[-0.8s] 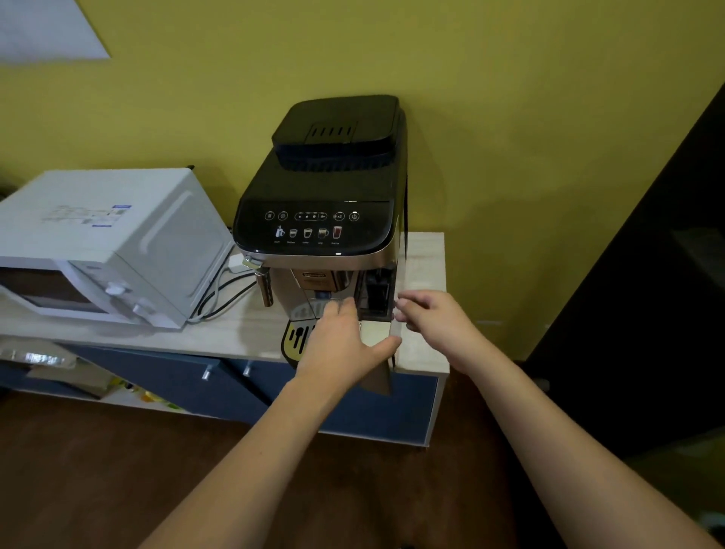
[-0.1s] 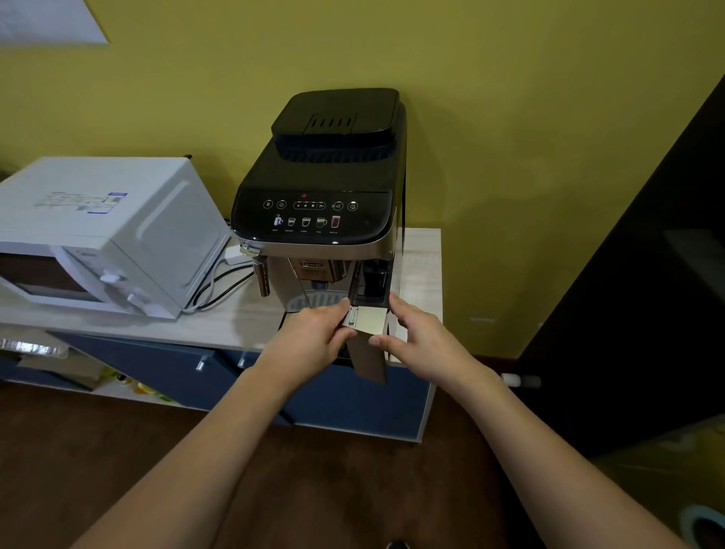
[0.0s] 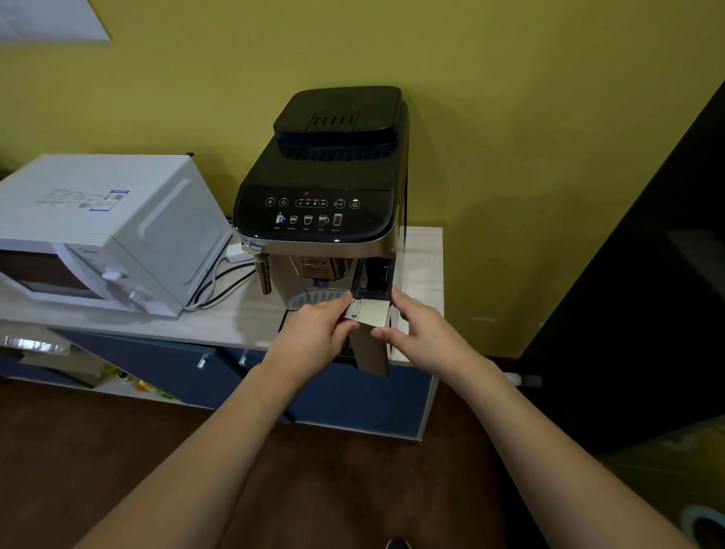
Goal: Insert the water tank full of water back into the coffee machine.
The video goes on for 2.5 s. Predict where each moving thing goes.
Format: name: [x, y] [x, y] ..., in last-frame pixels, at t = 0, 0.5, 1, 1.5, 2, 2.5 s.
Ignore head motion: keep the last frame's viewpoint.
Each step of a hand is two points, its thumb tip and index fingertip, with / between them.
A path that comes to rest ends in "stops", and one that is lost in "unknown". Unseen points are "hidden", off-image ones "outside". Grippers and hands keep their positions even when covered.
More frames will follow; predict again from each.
coffee machine water tank: [370, 324] [375, 301] [382, 287] [379, 285] stops
left hand: [357, 318]/[352, 287] [363, 343]/[363, 295] [370, 312]/[369, 253] [350, 315]/[367, 256] [351, 317]/[366, 256] [357, 286]/[355, 263]
right hand: [372, 328]/[390, 281] [378, 291]/[396, 261] [385, 262]/[401, 219] [387, 257]/[401, 219] [388, 258]/[402, 221] [399, 271]/[416, 234]

